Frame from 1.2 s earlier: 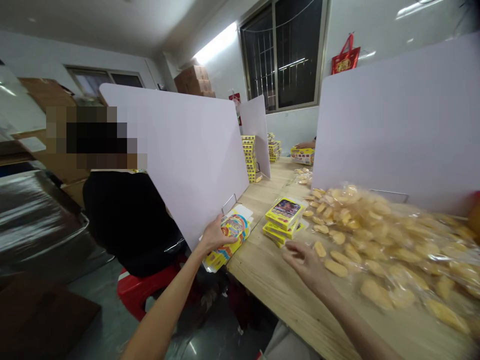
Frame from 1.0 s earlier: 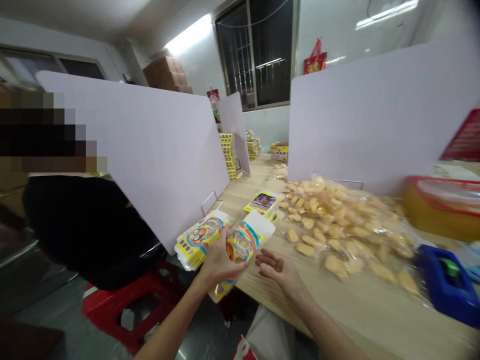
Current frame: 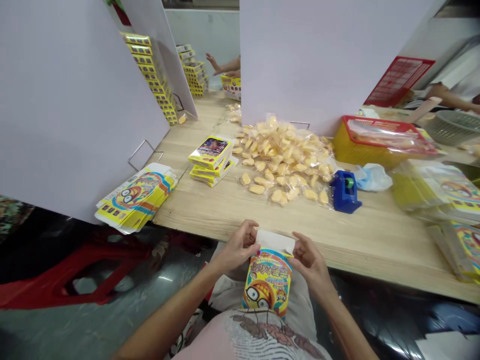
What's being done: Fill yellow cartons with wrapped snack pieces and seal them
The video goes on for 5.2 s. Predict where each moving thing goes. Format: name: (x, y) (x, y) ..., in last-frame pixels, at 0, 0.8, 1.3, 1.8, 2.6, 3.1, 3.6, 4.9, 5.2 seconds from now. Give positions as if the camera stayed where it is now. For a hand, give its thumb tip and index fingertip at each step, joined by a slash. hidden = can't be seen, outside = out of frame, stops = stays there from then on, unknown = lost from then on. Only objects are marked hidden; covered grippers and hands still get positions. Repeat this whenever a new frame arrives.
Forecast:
yellow snack carton: (269, 280) (273, 277) (271, 278) (261, 240) (255, 244) (252, 261) (251, 268) (208, 148) (213, 143)
yellow snack carton: (137, 193) (137, 193) (137, 193) (137, 193) (137, 193) (137, 193) (137, 193) hidden (127, 198)
left hand: (262, 245)/(264, 231) (270, 246)/(269, 247) (269, 252)/(267, 252) (259, 223)/(258, 215) (261, 222)/(262, 218) (281, 239)/(281, 237) (279, 243)/(280, 239) unknown
right hand: (290, 256)/(290, 238) (289, 250)/(292, 256) (290, 260)/(287, 260) unknown

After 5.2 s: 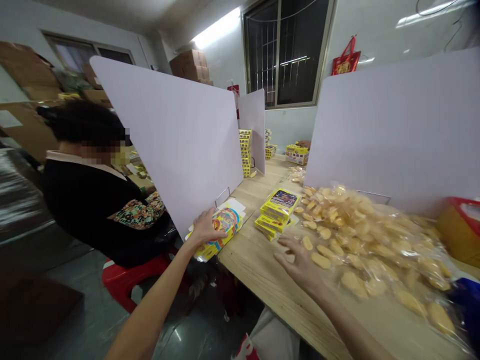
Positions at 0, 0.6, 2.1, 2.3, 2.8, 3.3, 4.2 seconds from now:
yellow snack carton: (220, 228) outside outside outside outside outside (352, 344)
left hand: (226, 236)/(217, 210) (331, 341)/(322, 297) (334, 341)/(337, 345) (343, 354)/(344, 357) (349, 347)/(347, 350) (351, 353)/outside (342, 315)/(336, 301)
right hand: (276, 252)/(276, 241) outside/(381, 335) outside outside outside outside unknown

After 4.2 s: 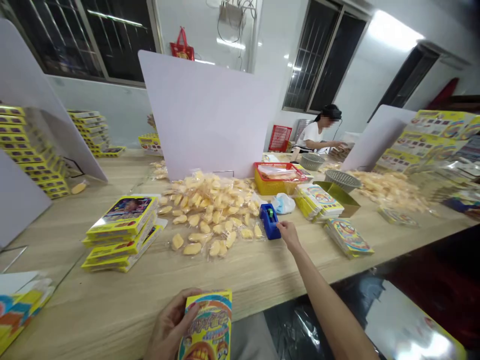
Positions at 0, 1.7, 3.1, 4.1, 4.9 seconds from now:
yellow snack carton: (205, 330) outside (104, 222) (118, 212) (118, 212)
yellow snack carton: (15, 308) (15, 308) hidden outside outside
left hand: (201, 306)/(201, 292) (216, 320)/(221, 310) unknown

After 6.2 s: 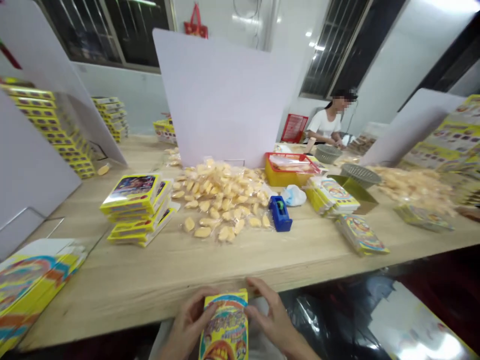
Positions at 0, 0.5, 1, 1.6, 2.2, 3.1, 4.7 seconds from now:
yellow snack carton: (225, 328) (205, 303) (202, 308) (200, 338) (197, 353) (140, 287) (144, 275)
yellow snack carton: (30, 280) (30, 280) (30, 280) (30, 280) (30, 280) hidden (218, 331)
left hand: (216, 302)/(219, 295) (202, 279)/(204, 265) (208, 275)/(209, 271) (230, 285)/(232, 283) (223, 300)/(228, 293) unknown
right hand: (249, 301)/(248, 278) (283, 214)/(284, 219) (288, 226)/(285, 230) (237, 285)/(240, 291) (227, 301)/(232, 305) (142, 327)/(125, 324) (242, 306)/(237, 306)

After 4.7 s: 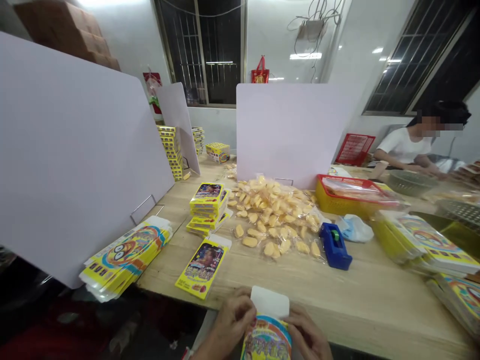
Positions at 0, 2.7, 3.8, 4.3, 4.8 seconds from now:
yellow snack carton: (267, 335) (260, 301) (237, 355) (243, 356) (281, 296)
left hand: (257, 315)/(257, 321) (261, 280)/(260, 274) (265, 307)/(267, 302) (267, 317)/(272, 311) (230, 275)/(223, 248)
right hand: (288, 327)/(282, 325) (346, 255)/(345, 264) (267, 315)/(278, 318) (277, 319)/(278, 326) (300, 321)/(295, 295)

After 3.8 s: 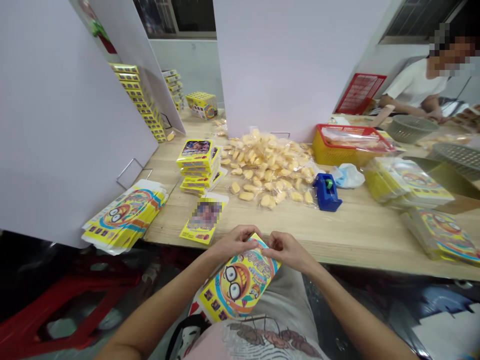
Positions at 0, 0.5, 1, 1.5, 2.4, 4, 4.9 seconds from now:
yellow snack carton: (204, 218) (204, 218) (199, 218) (198, 228) (202, 211) stops
yellow snack carton: (238, 280) (243, 281) (276, 236) (258, 240) (261, 240) (261, 240) (259, 247)
wrapped yellow snack piece: hidden hidden hidden hidden hidden (252, 199) (259, 222)
wrapped yellow snack piece: hidden hidden hidden hidden (289, 193) (273, 194) hidden
left hand: (260, 246)/(262, 242) (262, 253)/(267, 248) (227, 225)/(218, 204) (226, 231)/(217, 216) (288, 185)/(283, 183) (254, 198)/(253, 197) (258, 215)/(257, 221)
right hand: (262, 251)/(272, 252) (271, 253)/(272, 257) (292, 253)/(288, 235) (281, 268)/(268, 255) (292, 193)/(290, 189) (276, 190)/(278, 193) (268, 216)/(269, 225)

